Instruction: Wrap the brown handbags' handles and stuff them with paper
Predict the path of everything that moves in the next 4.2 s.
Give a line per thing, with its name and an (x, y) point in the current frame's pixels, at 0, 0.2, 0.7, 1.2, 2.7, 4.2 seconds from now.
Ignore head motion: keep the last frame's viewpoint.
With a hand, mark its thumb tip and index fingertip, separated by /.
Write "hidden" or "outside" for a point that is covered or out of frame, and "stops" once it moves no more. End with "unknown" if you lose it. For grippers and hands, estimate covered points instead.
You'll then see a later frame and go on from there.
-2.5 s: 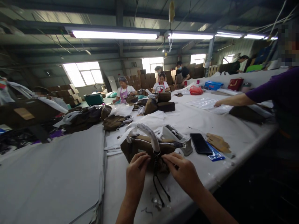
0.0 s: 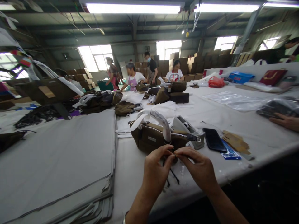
brown handbag with wrapped handles: (160, 139) (160, 139) (160, 139) (146, 155) (145, 158) (138, 157)
left hand: (172, 156)/(173, 148) (172, 156)/(174, 149) (140, 136)/(134, 131) (130, 157)/(119, 151) (168, 169)/(163, 160) (160, 159)/(160, 156)
right hand: (177, 155)/(176, 155) (176, 155)/(175, 156) (187, 154)/(190, 145) (175, 148)/(173, 140) (173, 171)/(168, 168) unknown

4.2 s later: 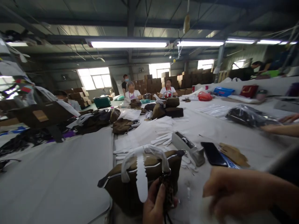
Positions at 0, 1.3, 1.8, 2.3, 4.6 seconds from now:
brown handbag with wrapped handles: (143, 184) hidden (153, 185) (154, 193) (153, 187)
white wrapping paper sheet: hidden hidden hidden (181, 190) (169, 193)

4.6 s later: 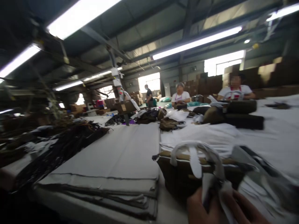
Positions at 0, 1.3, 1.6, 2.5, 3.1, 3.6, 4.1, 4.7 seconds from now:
brown handbag with wrapped handles: (199, 177) (195, 176) (197, 177) (195, 175) (193, 175) stops
white wrapping paper sheet: (217, 196) (209, 191) (214, 219) (210, 201) (211, 201) (210, 213) (210, 215) (213, 216)
left hand: (219, 198)/(216, 190) (232, 218)/(201, 179) (214, 199)/(210, 188) (217, 199)/(211, 193) (217, 199)/(210, 194) (217, 198)/(210, 193) (216, 196)/(212, 190) (218, 203)/(221, 202)
right hand: (219, 188)/(218, 186) (211, 193)/(214, 202) (215, 190)/(217, 200) (293, 170)/(282, 170) outside outside/(297, 223) (209, 184)/(212, 193) (221, 184)/(220, 204)

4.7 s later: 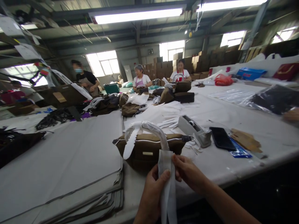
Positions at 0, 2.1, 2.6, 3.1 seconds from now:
right hand: (172, 153)/(172, 167) (212, 124)/(209, 125) unknown

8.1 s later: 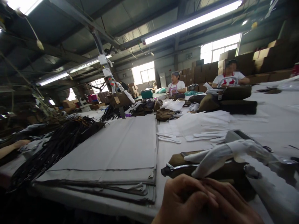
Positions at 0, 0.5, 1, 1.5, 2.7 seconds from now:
brown handbag with wrapped handles: (215, 177) (207, 170) (203, 169) (205, 173) (205, 171)
small paper hang tag: hidden hidden hidden (212, 190) (204, 192)
left hand: (206, 194)/(208, 194) (196, 178)/(200, 178) (194, 177)/(199, 176) (196, 175)/(202, 171) (193, 180)/(201, 169)
right hand: (208, 199)/(198, 187) (205, 181)/(196, 173) (200, 168)/(197, 166) (205, 175)/(204, 171) (206, 179)/(202, 169)

